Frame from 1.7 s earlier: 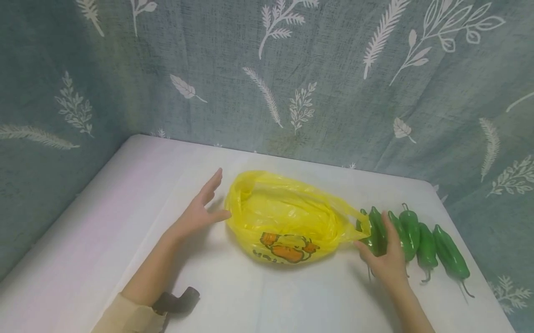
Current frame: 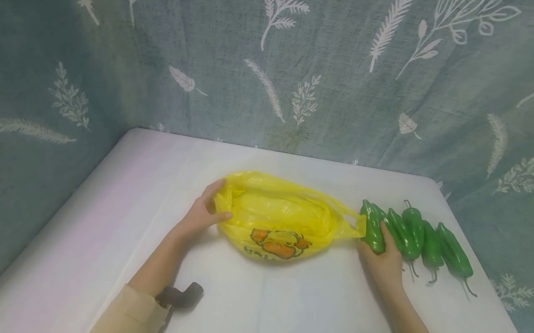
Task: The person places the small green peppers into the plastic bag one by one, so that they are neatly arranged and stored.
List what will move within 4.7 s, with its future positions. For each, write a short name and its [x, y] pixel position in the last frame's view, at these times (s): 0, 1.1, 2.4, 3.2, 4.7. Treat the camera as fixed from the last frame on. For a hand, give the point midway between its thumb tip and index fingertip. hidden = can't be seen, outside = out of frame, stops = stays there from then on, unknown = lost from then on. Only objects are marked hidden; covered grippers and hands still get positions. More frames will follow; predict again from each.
green pepper: [372, 228] [390, 208] [319, 206] [284, 210] [280, 211]
right hand: [366, 230] [384, 214] [317, 208] [283, 212] [297, 200]

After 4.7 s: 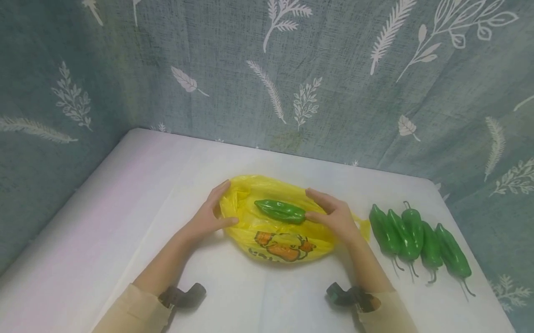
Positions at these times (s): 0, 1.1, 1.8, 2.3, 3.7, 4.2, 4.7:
green pepper: [385, 229] [385, 229] [385, 229] [385, 229] [383, 223] [384, 219] [381, 215]
right hand: [299, 201] [349, 200] [380, 216] [378, 225] [377, 225] [379, 222] [374, 216]

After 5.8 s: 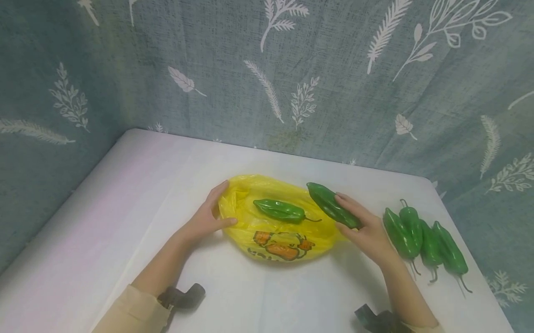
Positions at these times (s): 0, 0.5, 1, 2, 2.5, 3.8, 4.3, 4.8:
green pepper: [332, 205] [309, 202] [295, 206] [273, 226] stops
right hand: [327, 210] [306, 208] [290, 211] [273, 228] [270, 226] [302, 212] [317, 212] [334, 215]

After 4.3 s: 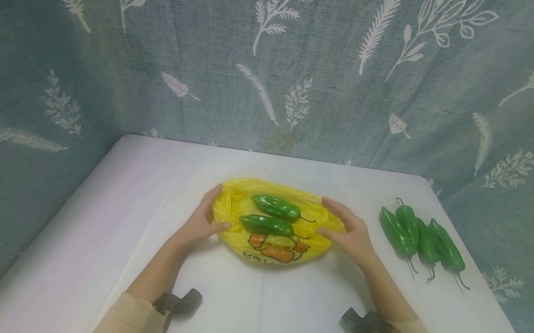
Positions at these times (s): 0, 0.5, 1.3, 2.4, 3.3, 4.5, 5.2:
green pepper: [397, 233] [397, 233] [397, 233] [397, 233] [386, 222] [385, 221] [383, 213]
right hand: [312, 213] [330, 215] [357, 216] [386, 216] [384, 222] [382, 224] [380, 219]

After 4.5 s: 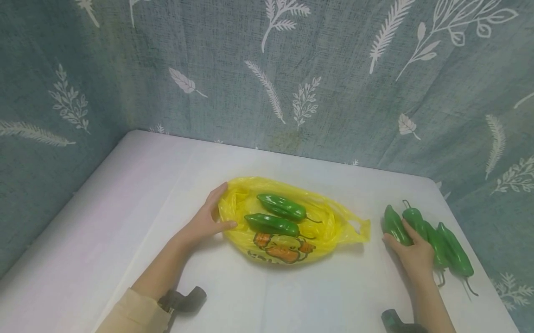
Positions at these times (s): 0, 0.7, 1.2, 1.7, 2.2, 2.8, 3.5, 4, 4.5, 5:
green pepper: [397, 227] [396, 220] [387, 218] [371, 210] [351, 203] [327, 202] [301, 203] [289, 205] [285, 209] [285, 208]
right hand: [388, 226] [387, 221] [378, 219] [361, 211] [340, 204] [318, 205] [291, 204] [280, 206] stops

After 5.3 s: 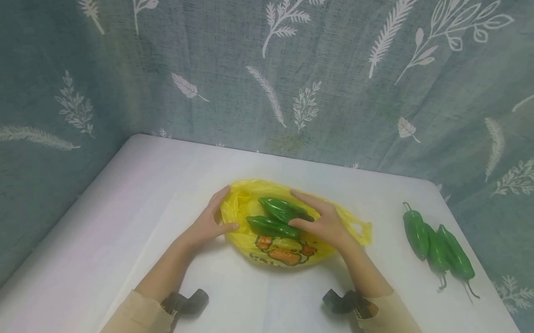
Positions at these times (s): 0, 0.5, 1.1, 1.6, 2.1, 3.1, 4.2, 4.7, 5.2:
yellow plastic bag: [281, 224] [276, 213] [276, 213] [277, 215] [278, 217] [278, 217] hidden hidden hidden
left hand: [229, 205] [228, 191] [227, 192] unknown
right hand: [283, 208] [295, 192] [323, 189] [352, 197] [383, 203] [411, 203] [410, 211] [411, 216] [404, 218]

